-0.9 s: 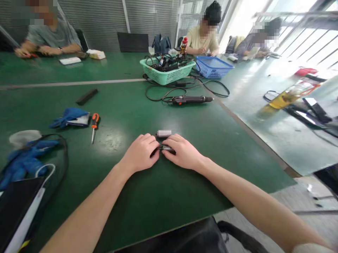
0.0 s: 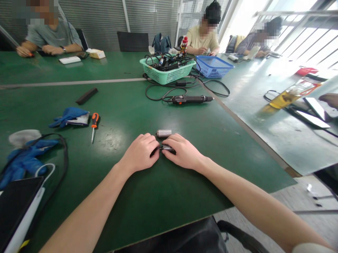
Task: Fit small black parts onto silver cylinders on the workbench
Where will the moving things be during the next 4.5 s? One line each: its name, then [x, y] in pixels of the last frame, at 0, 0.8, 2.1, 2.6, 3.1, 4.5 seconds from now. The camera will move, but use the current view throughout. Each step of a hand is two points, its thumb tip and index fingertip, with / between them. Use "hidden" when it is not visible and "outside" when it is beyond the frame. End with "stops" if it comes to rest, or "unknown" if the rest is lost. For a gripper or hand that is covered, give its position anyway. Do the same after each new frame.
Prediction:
silver cylindrical motor: [167, 148] [167, 150] [226, 123] stops
silver cylindrical motor: [164, 134] [164, 134] [164, 134] [164, 134] [164, 134] [162, 143]
left hand: [157, 150]/[157, 151] [161, 151]/[157, 151] [161, 150]/[158, 150] [161, 151]/[158, 150] [161, 151]/[158, 150] [156, 143]/[153, 148]
right hand: [165, 152]/[162, 147] [166, 154]/[159, 148] [224, 125]/[219, 120] [223, 125]/[220, 117] [184, 133]/[181, 120] [159, 148]/[155, 142]

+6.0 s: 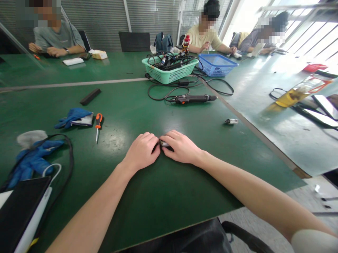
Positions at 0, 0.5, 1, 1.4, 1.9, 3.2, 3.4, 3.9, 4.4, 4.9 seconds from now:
silver cylindrical motor: [165, 144] [165, 144] [166, 144] [165, 144] [165, 144] [167, 143] [173, 137] [214, 117] [216, 120] [158, 137]
left hand: [158, 145]/[157, 148] [157, 146]/[156, 148] [157, 145]/[156, 148] [158, 145]/[156, 148] [158, 145]/[157, 148] [160, 146]/[157, 147] [160, 146]/[158, 146] [159, 145]/[158, 147] [158, 146]/[157, 148] [154, 142]/[154, 140]
right hand: [164, 148]/[159, 141] [165, 147]/[159, 142] [165, 147]/[159, 142] [165, 147]/[159, 142] [165, 147]/[159, 142] [168, 148]/[160, 141] [174, 141]/[168, 135] [214, 119]/[210, 113] [216, 122]/[213, 115] [159, 140]/[155, 132]

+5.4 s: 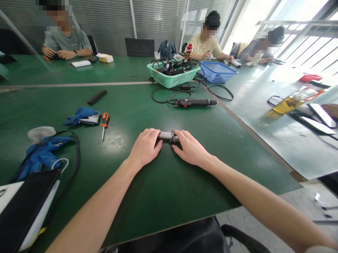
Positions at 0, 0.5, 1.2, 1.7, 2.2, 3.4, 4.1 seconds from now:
left hand: [161, 141]/[162, 135] [161, 140]/[162, 134] [161, 141]/[162, 131] [161, 141]/[163, 131] [165, 143]/[167, 140] [166, 148]/[165, 149] [166, 149]/[164, 149]
right hand: [175, 145]/[172, 133] [172, 149]/[167, 143] stops

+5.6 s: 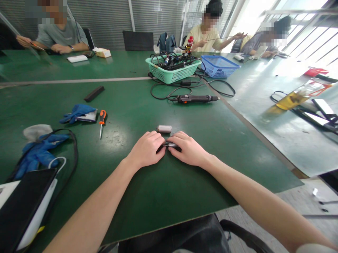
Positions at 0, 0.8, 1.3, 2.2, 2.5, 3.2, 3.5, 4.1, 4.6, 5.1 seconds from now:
silver cylindrical motor: [172, 144] [172, 144] [171, 144] [171, 145] [171, 144] [213, 132] [225, 129] [227, 124] stops
silver cylindrical motor: [164, 129] [164, 129] [164, 129] [164, 129] [164, 129] [164, 129] [164, 129] [162, 129] [167, 139] [169, 142]
left hand: [164, 147]/[162, 148] [164, 147]/[161, 148] [163, 146]/[161, 148] [164, 147]/[162, 148] [166, 147]/[162, 148] [165, 147]/[159, 148] [163, 146]/[159, 147] [154, 141]/[155, 142] [160, 142]/[158, 143] [162, 145]/[161, 146]
right hand: [171, 149]/[166, 144] [171, 148]/[166, 143] [172, 149]/[165, 144] [171, 148]/[166, 144] [171, 149]/[166, 144] [218, 128]/[209, 125] [225, 131]/[217, 124] [160, 135]/[155, 124] [168, 144]/[161, 137] [166, 147]/[162, 142]

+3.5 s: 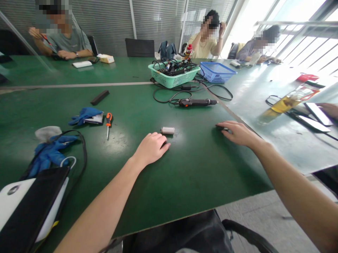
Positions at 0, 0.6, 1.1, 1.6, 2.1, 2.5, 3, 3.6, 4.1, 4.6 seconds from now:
silver cylindrical motor: [168, 131] [167, 130] [172, 139] stops
left hand: [169, 145]/[165, 146] [161, 140]/[162, 141] [166, 142]/[165, 142] stops
right hand: [225, 132]/[218, 125] [166, 135]/[162, 125] [174, 143]/[167, 137] [173, 146]/[169, 141] stops

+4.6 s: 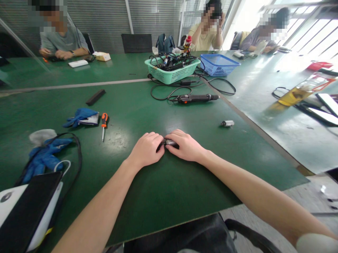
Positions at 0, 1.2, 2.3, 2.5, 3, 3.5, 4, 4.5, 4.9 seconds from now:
silver cylindrical motor: [228, 123] [228, 123] hidden hidden hidden [168, 139] [172, 143] [174, 146] [174, 145]
silver cylindrical motor: [170, 142] [168, 139] hidden hidden [163, 134] [169, 132] stops
left hand: [162, 145]/[161, 147] [163, 144]/[160, 144] [161, 144]/[159, 144] [159, 142]/[158, 143] [156, 140]/[156, 142] [159, 140]/[163, 134] [159, 142]/[167, 133] [159, 142]/[166, 133] [164, 148]/[165, 149]
right hand: [168, 146]/[164, 141] [170, 147]/[162, 145] [208, 123]/[203, 122] [181, 128]/[175, 127] [162, 137]/[158, 129] [169, 144]/[165, 139] [172, 148]/[169, 144] stops

